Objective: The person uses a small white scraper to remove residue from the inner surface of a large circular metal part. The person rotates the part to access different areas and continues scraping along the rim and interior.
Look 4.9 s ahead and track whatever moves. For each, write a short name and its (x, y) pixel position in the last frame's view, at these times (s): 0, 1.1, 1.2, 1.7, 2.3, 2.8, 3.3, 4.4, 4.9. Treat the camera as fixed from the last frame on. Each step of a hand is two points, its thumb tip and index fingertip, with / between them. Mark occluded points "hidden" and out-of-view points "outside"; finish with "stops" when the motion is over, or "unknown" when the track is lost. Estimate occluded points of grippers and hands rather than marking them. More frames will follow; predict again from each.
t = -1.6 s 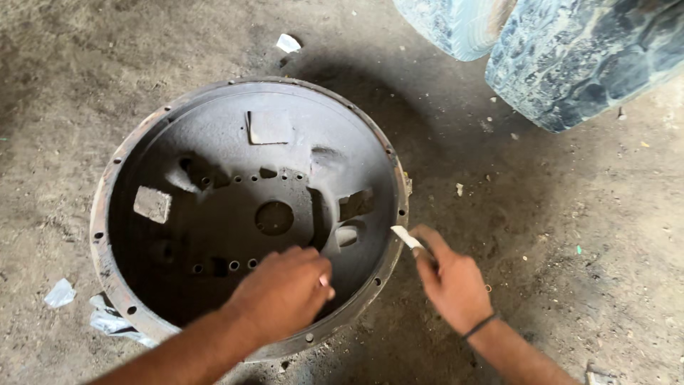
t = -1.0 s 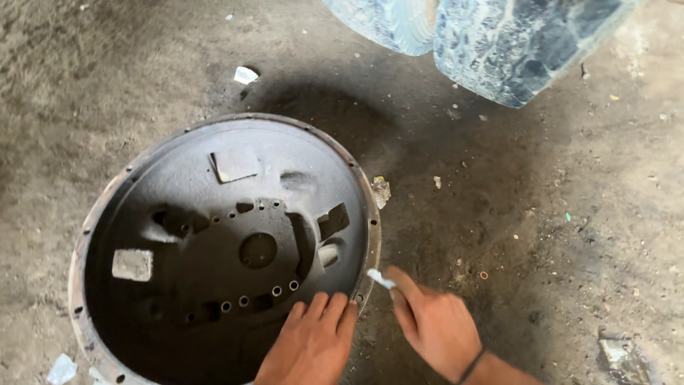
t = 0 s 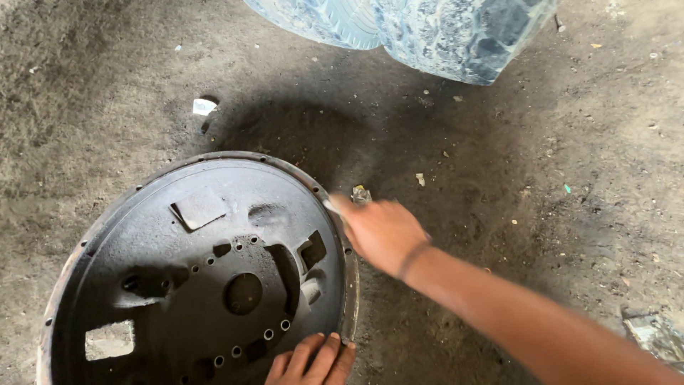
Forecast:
small white scraper: (337, 210) (325, 197) (331, 214) (332, 185) (319, 183) (349, 220) (362, 313) (363, 273) (369, 285)
left hand: (344, 371)/(348, 345) (348, 369)/(349, 355) (347, 368)/(348, 353) (354, 367)/(350, 355) (346, 370)/(347, 356) (344, 370)/(343, 357) (348, 369)/(348, 354) (341, 372)/(344, 351) (307, 372)/(301, 347)
right hand: (347, 220)/(340, 202) (334, 200)/(321, 189) (343, 222)/(326, 210) (341, 190)/(331, 179) (325, 186)/(316, 174) (360, 231)/(350, 216) (383, 333)/(369, 297) (383, 304)/(373, 271) (385, 313)/(377, 281)

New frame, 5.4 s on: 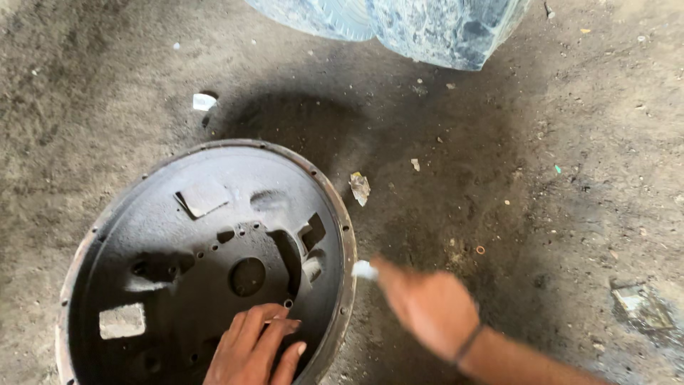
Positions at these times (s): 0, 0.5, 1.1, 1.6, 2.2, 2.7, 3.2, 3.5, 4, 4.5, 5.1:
small white scraper: (371, 272) (370, 284) (348, 335) (355, 305) (356, 268) (350, 308) (343, 315) (330, 368) (360, 249) (356, 308) (327, 365)
left hand: (296, 348)/(291, 327) (306, 360)/(306, 341) (322, 378)/(323, 343) (320, 368)/(316, 335) (308, 351)/(311, 336) (304, 352)/(310, 335) (300, 361)/(308, 340) (308, 371)/(310, 339) (295, 352)/(304, 335) stops
right hand: (393, 297)/(382, 274) (392, 314)/(382, 288) (373, 338)/(359, 313) (375, 322)/(361, 289) (376, 287)/(363, 254) (377, 326)/(356, 295) (373, 339)/(360, 310) (358, 371)/(340, 344) (365, 257)/(360, 261) (356, 307)/(356, 309) (343, 375)/(339, 364)

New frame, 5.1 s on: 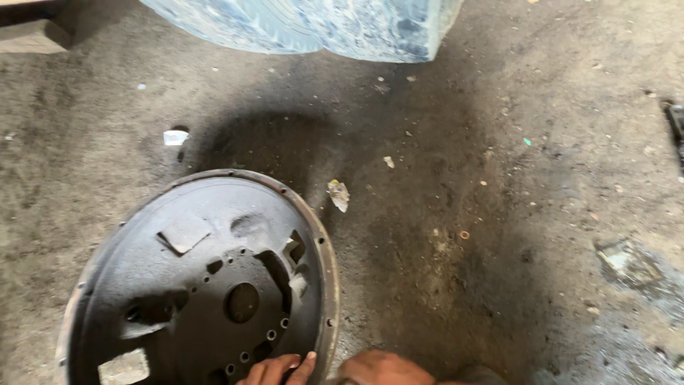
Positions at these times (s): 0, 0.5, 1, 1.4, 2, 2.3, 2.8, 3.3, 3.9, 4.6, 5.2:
large circular metal housing: (199, 302) (199, 302) (199, 302) (204, 302) (216, 294) (237, 296) (228, 326) stops
small white scraper: (336, 381) (376, 244) (307, 184) (287, 177) (335, 200) (417, 308) (415, 298) (372, 264) (387, 324) outside (390, 372)
left hand: (305, 374)/(310, 357) (156, 351)/(132, 337) outside outside (83, 366)/(82, 377) (95, 284)/(99, 296) (98, 294)/(88, 293) outside outside outside outside
right hand: outside/(347, 377) (377, 254)/(384, 257) (301, 189)/(319, 197) (274, 189)/(287, 200) (315, 206)/(339, 226) (393, 301)/(389, 303) (424, 307)/(432, 313) (376, 273)/(392, 274) (399, 343)/(411, 342) outside (388, 384)/(400, 381)

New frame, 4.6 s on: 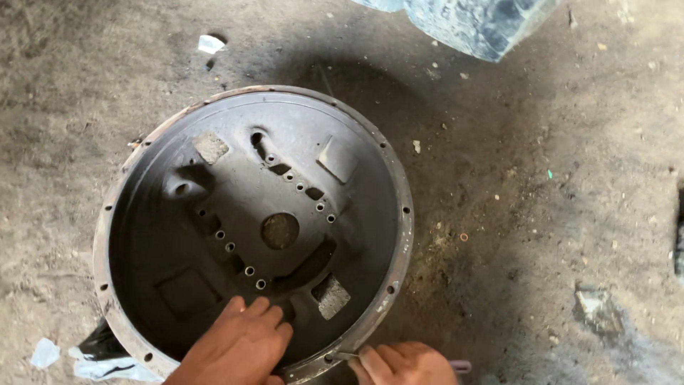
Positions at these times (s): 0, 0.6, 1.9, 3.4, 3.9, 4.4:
small white scraper: (355, 357) (398, 319) (410, 351) (405, 326) (427, 265) (435, 248)
left hand: outside/(276, 343) outside/(269, 355) outside/(273, 357) outside/(276, 348) (269, 343)/(269, 337) (271, 344)/(268, 339)
right hand: (370, 346)/(378, 344) (394, 329)/(405, 328) (402, 360)/(404, 330) (394, 320)/(383, 303) (410, 276)/(405, 265) (420, 250)/(415, 238)

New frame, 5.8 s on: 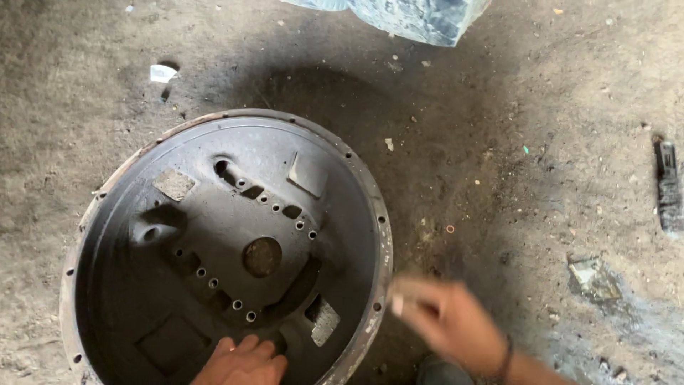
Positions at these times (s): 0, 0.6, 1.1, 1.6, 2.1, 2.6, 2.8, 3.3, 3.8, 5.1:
small white scraper: (415, 305) (404, 326) (432, 286) (376, 358) (386, 313) (367, 356) (356, 382) (367, 353) (374, 342) (388, 223)
left hand: (275, 381)/(269, 371) outside/(277, 378) outside/(278, 376) outside outside outside outside outside outside outside/(277, 372)
right hand: (395, 307)/(385, 296) (393, 331)/(388, 312) (431, 295)/(424, 290) (381, 344)/(381, 346) (382, 335)/(389, 337) (376, 369)/(382, 371) (363, 374)/(376, 378) (373, 362)/(375, 360) (382, 339)/(379, 324) (397, 235)/(399, 221)

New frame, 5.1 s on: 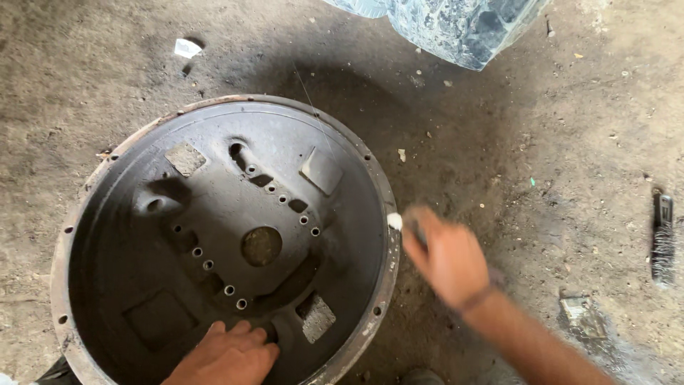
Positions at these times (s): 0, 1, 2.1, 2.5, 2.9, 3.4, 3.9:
small white scraper: (401, 224) (387, 154) (416, 203) (390, 178) (392, 260) (386, 279) (403, 277)
left hand: (263, 369)/(265, 355) (271, 363)/(271, 354) (269, 367)/(274, 356) (270, 367)/(261, 363) (267, 367)/(265, 360) (270, 370)/(272, 354) outside/(264, 361)
right hand: (409, 237)/(412, 223) (390, 158)/(393, 152) (424, 213)/(422, 191) (402, 187)/(392, 173) (401, 267)/(395, 246) (400, 299)/(391, 278) (405, 311)/(401, 286)

